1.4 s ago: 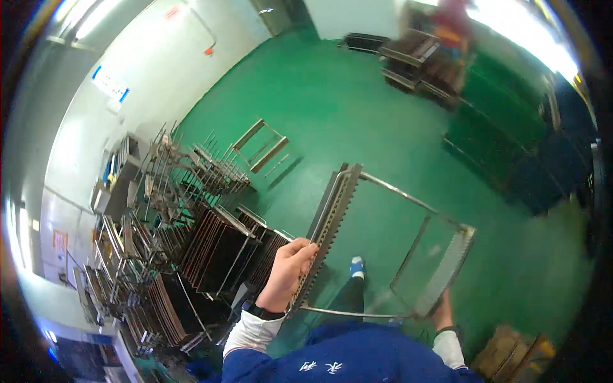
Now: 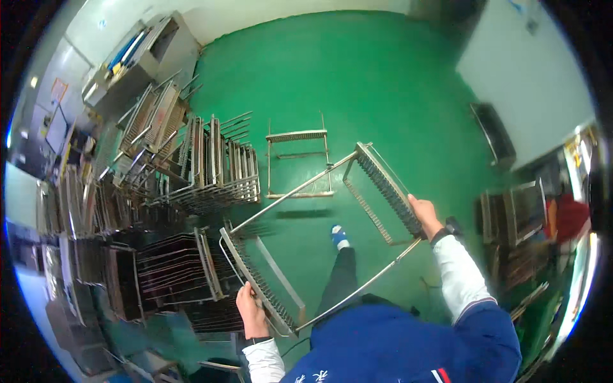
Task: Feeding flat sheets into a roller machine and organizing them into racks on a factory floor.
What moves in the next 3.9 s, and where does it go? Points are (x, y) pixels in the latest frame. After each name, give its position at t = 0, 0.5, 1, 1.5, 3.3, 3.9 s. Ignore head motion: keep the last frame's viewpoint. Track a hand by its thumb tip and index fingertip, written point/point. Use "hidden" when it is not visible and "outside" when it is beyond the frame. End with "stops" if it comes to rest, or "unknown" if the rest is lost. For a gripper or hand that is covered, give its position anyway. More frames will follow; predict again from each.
empty metal slotted rack with handles: (324, 237) (310, 228) (307, 240) (313, 257) (313, 147) (308, 163)
empty metal slotted rack with protruding rods: (299, 163) (299, 163) (299, 163) (296, 171) (437, 164) (334, 137)
left hand: (247, 284)/(249, 293) (261, 273)/(265, 278) (304, 279)/(315, 276) (310, 286)/(319, 285) (274, 149)/(270, 151) (261, 171)/(266, 177)
right hand: (411, 200)/(413, 213) (358, 162)/(365, 172) (308, 154)/(310, 147) (311, 149)/(313, 147) (476, 164)/(478, 167) (376, 129)/(375, 130)

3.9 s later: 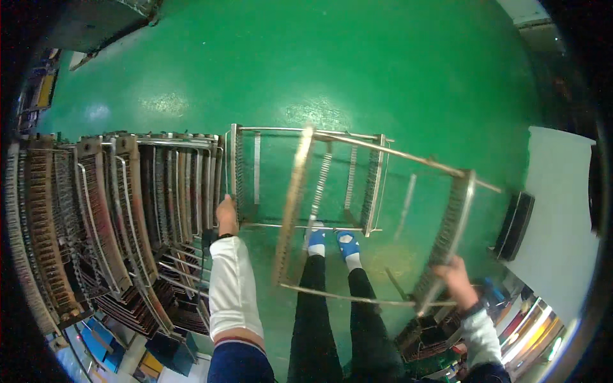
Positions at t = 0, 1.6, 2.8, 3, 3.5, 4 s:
empty metal slotted rack with handles: (306, 180) (273, 193) stops
empty metal slotted rack with protruding rods: (374, 225) (310, 193) stops
left hand: (226, 195)/(232, 201) (319, 363)/(317, 359) outside outside outside outside
right hand: (439, 271)/(437, 262) (407, 222)/(407, 218) (210, 313)/(220, 318) (197, 343)/(201, 343) (199, 366)/(202, 364) (192, 364)/(195, 363)

